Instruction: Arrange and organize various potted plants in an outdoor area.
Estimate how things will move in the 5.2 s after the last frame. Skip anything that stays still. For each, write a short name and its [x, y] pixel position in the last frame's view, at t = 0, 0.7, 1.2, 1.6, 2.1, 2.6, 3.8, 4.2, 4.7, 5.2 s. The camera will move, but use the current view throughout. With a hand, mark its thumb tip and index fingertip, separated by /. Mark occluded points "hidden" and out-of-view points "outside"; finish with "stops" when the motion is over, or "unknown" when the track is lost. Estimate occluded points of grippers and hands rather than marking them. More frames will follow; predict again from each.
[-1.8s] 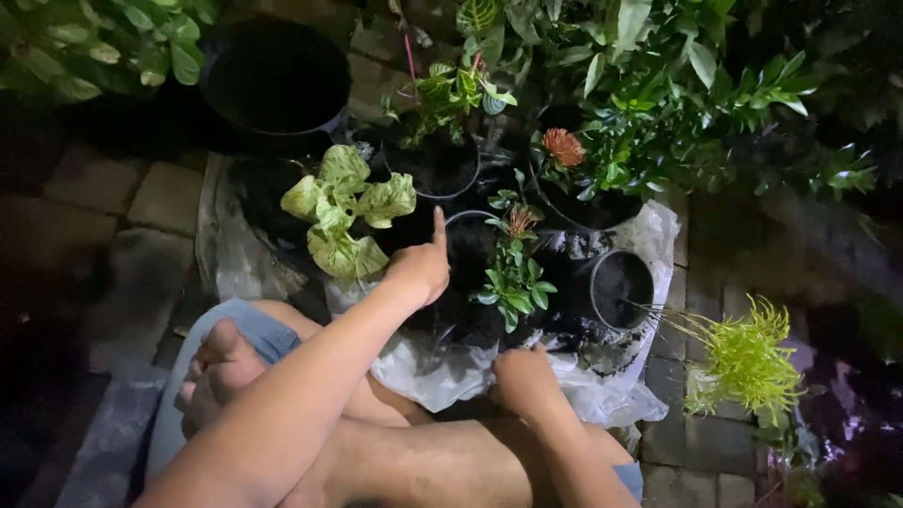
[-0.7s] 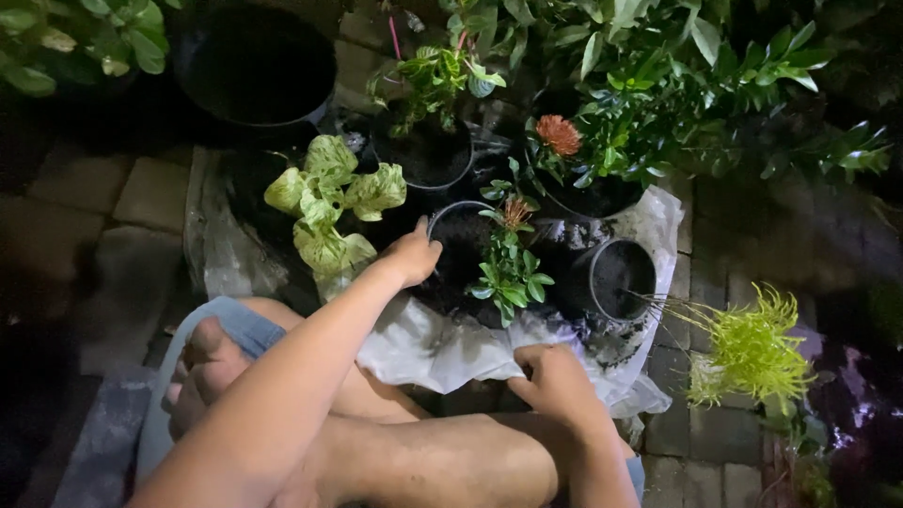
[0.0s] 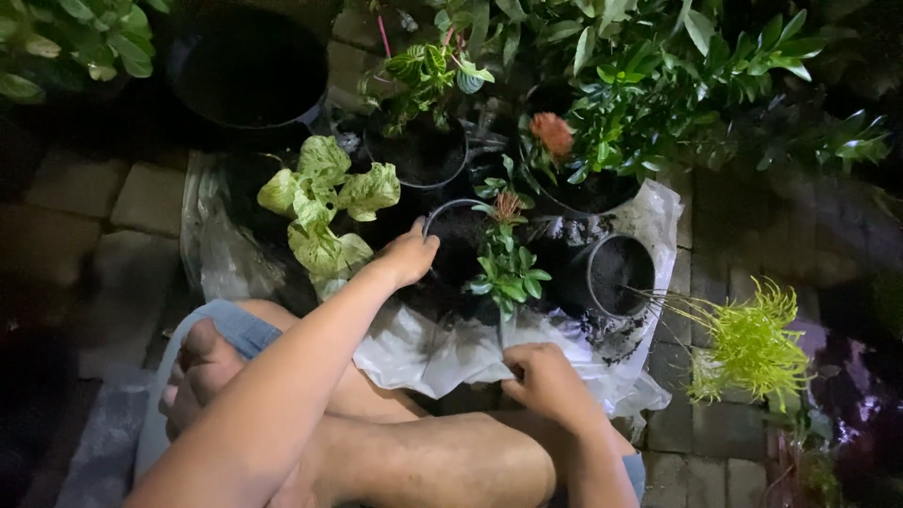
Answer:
black pot with orange-red flowering plant: [470, 247] [467, 236] [479, 204] [490, 202] [489, 211] [481, 235] [482, 271] [476, 273] [470, 277] [466, 279]
left hand: [432, 236]/[423, 216] [429, 236]/[433, 218] [452, 209]/[455, 234] [454, 215]/[444, 206] [450, 227]/[449, 224] [446, 236]/[444, 219] [452, 251]/[461, 237] [448, 267]/[454, 253] [450, 319]/[451, 268] [455, 318]/[465, 265]
right hand: [515, 382]/[529, 378] [512, 351]/[509, 346] [497, 280]/[533, 276] [465, 295]/[486, 264] [453, 307]/[449, 278] [478, 304]/[478, 285] [515, 252]/[512, 238] [512, 242]/[514, 239] [518, 333]/[516, 292] [503, 329]/[482, 289]

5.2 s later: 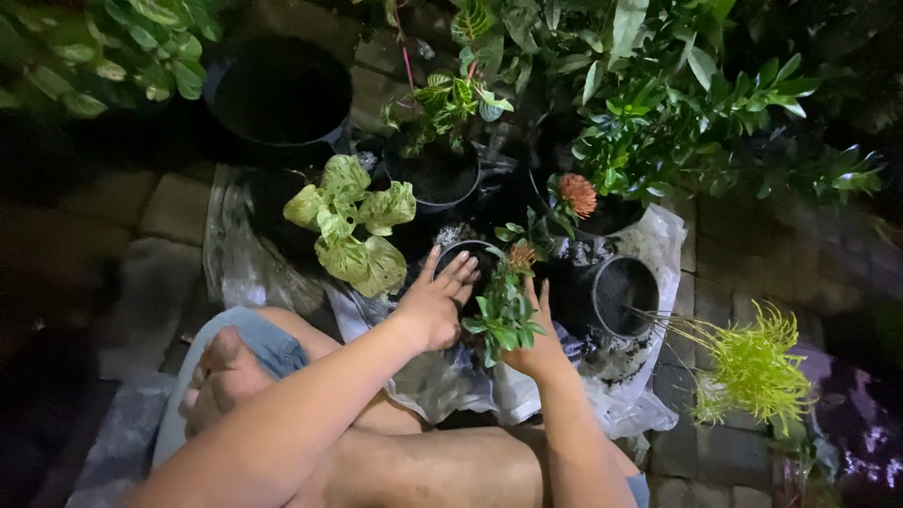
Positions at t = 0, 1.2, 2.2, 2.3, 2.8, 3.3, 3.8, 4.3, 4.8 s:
left hand: [465, 324]/[476, 273] [447, 311]/[469, 264] [445, 328]/[462, 290] [443, 334]/[461, 291] [436, 347]/[450, 306] [447, 258]/[443, 235] [447, 297]/[429, 291] [476, 322]/[468, 256] [454, 312]/[458, 267]
right hand: [511, 336]/[491, 297] [504, 317]/[494, 273] [493, 359]/[488, 314] [496, 352]/[490, 310] [521, 329]/[525, 274] [519, 296]/[526, 268] [544, 277]/[547, 271] [472, 315]/[489, 284] [472, 323]/[498, 288]

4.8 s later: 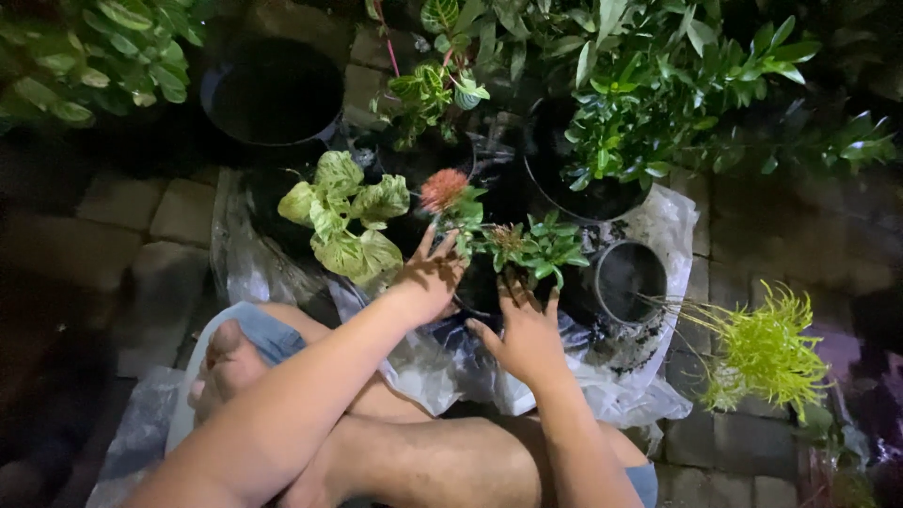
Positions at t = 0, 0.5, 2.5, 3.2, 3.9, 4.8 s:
left hand: [458, 310]/[460, 266] [455, 315]/[465, 267] [451, 279]/[464, 257] [461, 296]/[474, 272] [471, 305]/[485, 287] [473, 297]/[443, 260]
right hand: [472, 321]/[498, 285] [461, 311]/[482, 269] [468, 329]/[474, 280] [466, 326]/[500, 275] [466, 325]/[492, 293] [535, 289]/[543, 283]

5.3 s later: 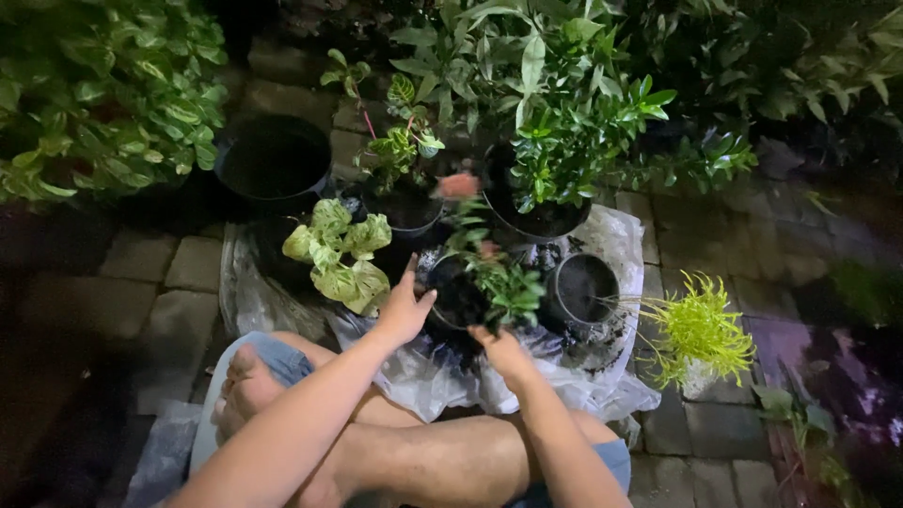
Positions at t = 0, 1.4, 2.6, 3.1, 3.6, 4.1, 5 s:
left hand: [433, 290]/[412, 261] [418, 285]/[406, 244] [431, 311]/[425, 292] [432, 301]/[433, 287] [431, 312]/[433, 284] [444, 305]/[464, 281] [434, 303]/[452, 279]
right hand: [474, 332]/[476, 335] [495, 318]/[481, 307] [450, 328]/[467, 305] [449, 327]/[462, 301] [453, 335]/[468, 296] [462, 341]/[472, 302] [469, 330]/[469, 307]

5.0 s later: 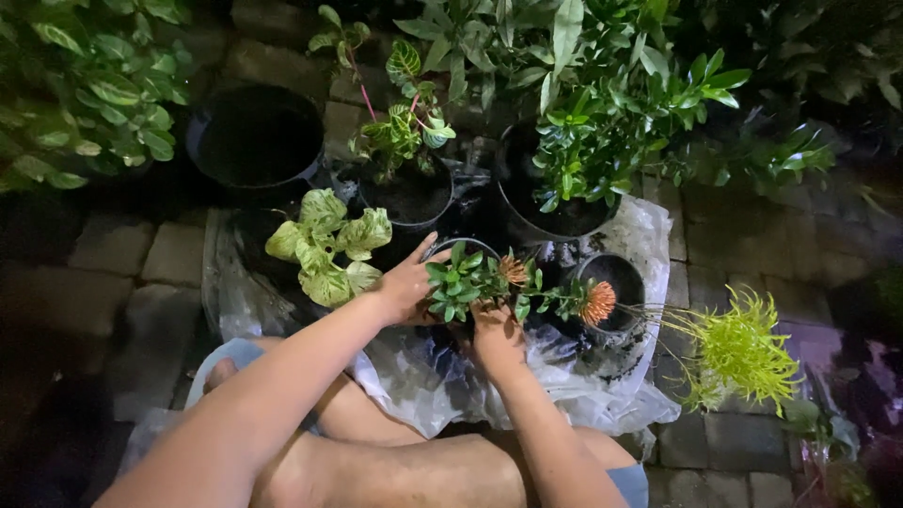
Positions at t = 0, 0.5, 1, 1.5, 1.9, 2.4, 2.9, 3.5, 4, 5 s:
black pot with orange-red flowering plant: [467, 282] [466, 277] [461, 275] [454, 274] [448, 238] [447, 250] [452, 252] [456, 254] [461, 247] [468, 253]
left hand: [438, 300]/[459, 273] [434, 297]/[454, 278] [418, 323]/[404, 311] [425, 288]/[414, 268] [413, 267]/[413, 263] [407, 268]/[408, 270] [409, 267]/[405, 260] [435, 272]/[420, 270] [421, 264]/[425, 261] [436, 265]/[422, 257]
right hand: [475, 327]/[476, 302] [467, 329]/[475, 297] [506, 319]/[512, 318] [498, 305]/[489, 302] [464, 378]/[471, 372] [466, 375]/[479, 377] [476, 346]/[482, 347] [472, 362]/[480, 362] [499, 291]/[523, 276] [420, 331]/[422, 319]

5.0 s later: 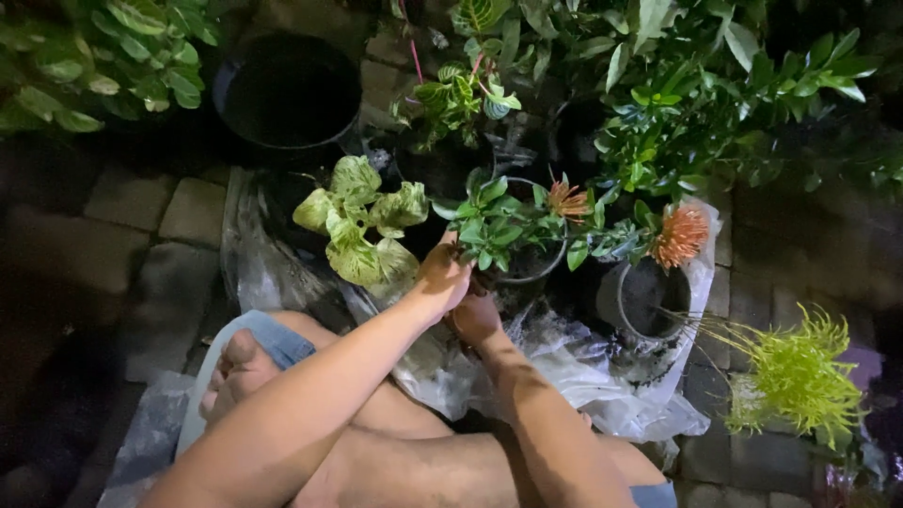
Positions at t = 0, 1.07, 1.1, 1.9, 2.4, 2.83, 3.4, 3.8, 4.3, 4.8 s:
black pot with orange-red flowering plant: [514, 233] [506, 286] [506, 291] [503, 294] [504, 293] [504, 287] [495, 284] [498, 294] [510, 298] [554, 268]
left hand: [476, 242]/[460, 233] [470, 274]/[472, 272] [468, 267]/[473, 264] [474, 279]/[475, 267] [465, 269]/[474, 240] [481, 277]/[478, 249] [470, 325]/[453, 296] [462, 331]/[465, 314] [459, 325]/[460, 308] [391, 280]/[379, 270]
right hand: [443, 308]/[447, 295] [552, 266]/[560, 261] [556, 265]/[563, 258] [542, 287]/[529, 265] [552, 292]/[543, 270] [562, 321]/[558, 301] [564, 324]/[564, 303] [564, 303]/[568, 282] [538, 313]/[550, 283] [578, 285]/[565, 286]

